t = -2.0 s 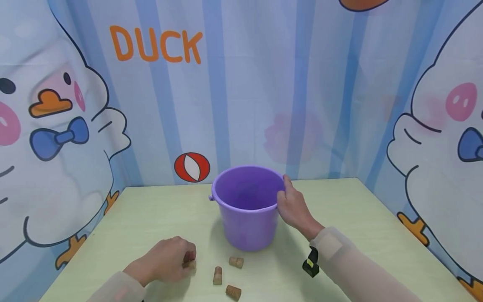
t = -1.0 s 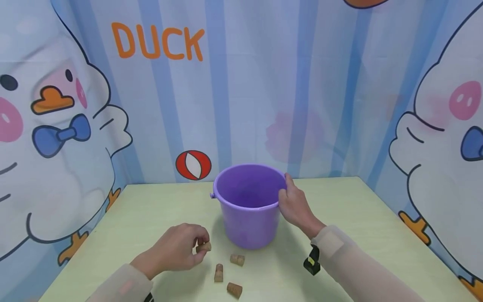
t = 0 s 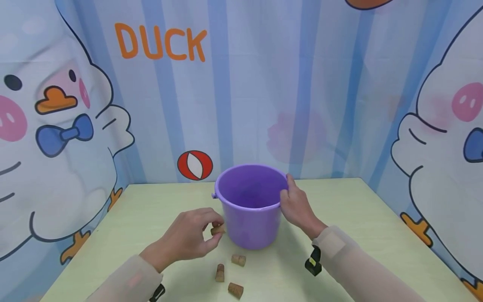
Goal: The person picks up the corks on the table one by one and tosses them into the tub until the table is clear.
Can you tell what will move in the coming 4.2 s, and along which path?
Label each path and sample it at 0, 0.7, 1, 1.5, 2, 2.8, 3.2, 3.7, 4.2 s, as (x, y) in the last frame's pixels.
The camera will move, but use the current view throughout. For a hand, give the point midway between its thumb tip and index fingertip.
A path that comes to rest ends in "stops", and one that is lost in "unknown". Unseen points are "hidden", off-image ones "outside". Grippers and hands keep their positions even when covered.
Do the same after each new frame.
tan cork: (218, 230) (226, 215) (228, 210) (234, 198) (239, 193) (245, 191) (249, 191) hidden hidden
left hand: (221, 226) (227, 212) (230, 207) (235, 198) (241, 193) (247, 191) (249, 191) (248, 189) (244, 191)

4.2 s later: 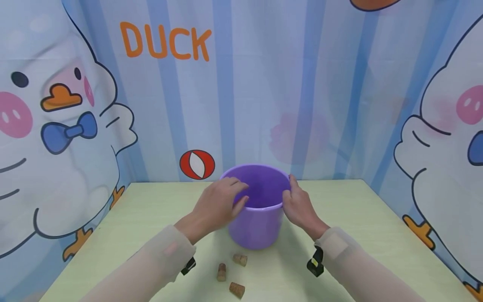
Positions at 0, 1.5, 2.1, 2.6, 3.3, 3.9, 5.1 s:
left hand: (247, 191) (237, 212) (232, 229) (229, 238) (226, 251) (224, 257) (223, 265)

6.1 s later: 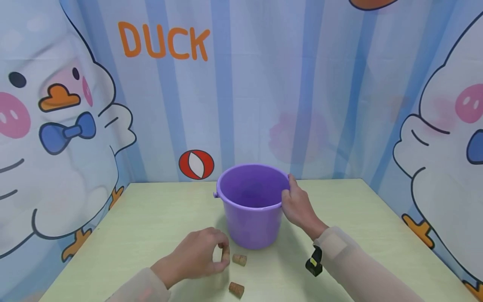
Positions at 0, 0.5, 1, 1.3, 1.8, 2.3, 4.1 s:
two-tone brown cork: (226, 254) (228, 244) (229, 236) (230, 232) (232, 224) (236, 214) (246, 193)
left hand: (226, 249) (228, 238) (230, 231) (230, 227) (232, 219) (236, 211) (244, 193)

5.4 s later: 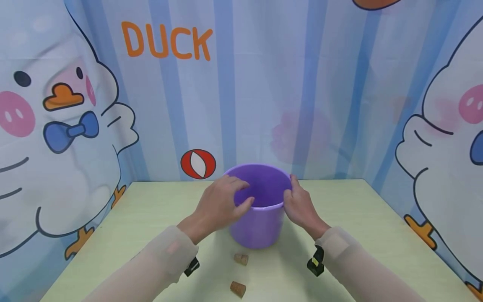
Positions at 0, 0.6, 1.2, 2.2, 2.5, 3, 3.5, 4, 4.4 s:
left hand: (250, 191) (245, 197) (244, 209) (243, 235) (243, 241) (242, 252) (243, 267) (241, 275) (237, 281)

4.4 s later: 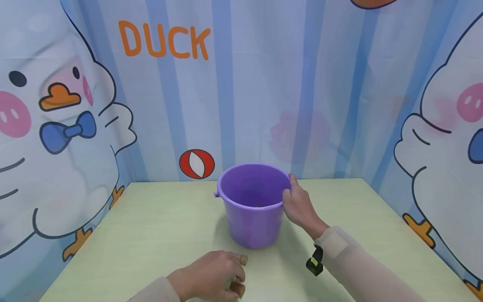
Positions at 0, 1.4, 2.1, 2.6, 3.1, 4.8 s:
brown tapered cork: (238, 289) (240, 277) (241, 265) (242, 255) (242, 246) (244, 212)
left hand: (236, 281) (240, 272) (242, 261) (243, 251) (243, 242) (244, 210)

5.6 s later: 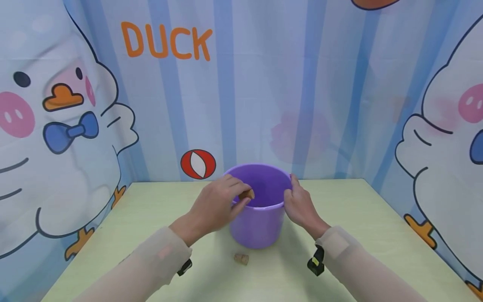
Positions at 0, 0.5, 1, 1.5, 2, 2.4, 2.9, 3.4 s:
left hand: (248, 196) (250, 193) (252, 194) (254, 193) (252, 193) (251, 194) (251, 199) (250, 206)

